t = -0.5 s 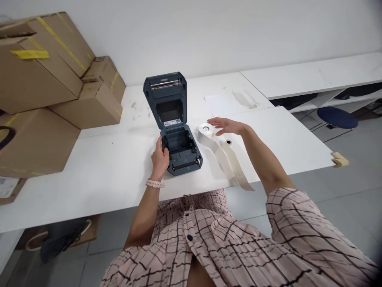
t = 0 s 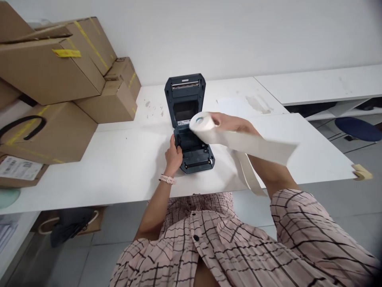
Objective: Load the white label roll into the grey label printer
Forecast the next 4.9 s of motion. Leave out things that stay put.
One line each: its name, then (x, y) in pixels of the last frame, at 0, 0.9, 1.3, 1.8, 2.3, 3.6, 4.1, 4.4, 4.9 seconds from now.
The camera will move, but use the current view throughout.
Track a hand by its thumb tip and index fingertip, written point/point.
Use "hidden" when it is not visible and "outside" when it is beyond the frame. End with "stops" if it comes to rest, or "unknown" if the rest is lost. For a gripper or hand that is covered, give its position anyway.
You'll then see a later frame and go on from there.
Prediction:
grey label printer: (192, 144) (189, 140) (190, 141) (194, 143) (193, 146) (196, 147) (193, 147) (193, 147) (192, 134)
white label roll: (202, 126) (190, 141) stops
left hand: (179, 147)/(173, 135) (184, 149)/(176, 140) (189, 157)/(176, 144) (172, 157)/(163, 148) (191, 158)/(182, 148) (183, 160)/(181, 145) (177, 163)/(174, 151) (178, 164)/(174, 151) (176, 139)/(170, 130)
right hand: (204, 142)/(195, 128) (194, 172)/(185, 163) (210, 99)/(210, 87) (210, 136)/(205, 133) (206, 156)/(210, 143) (211, 162)/(210, 142) (215, 157)/(213, 146) (213, 160)/(211, 146) (204, 113)/(210, 95)

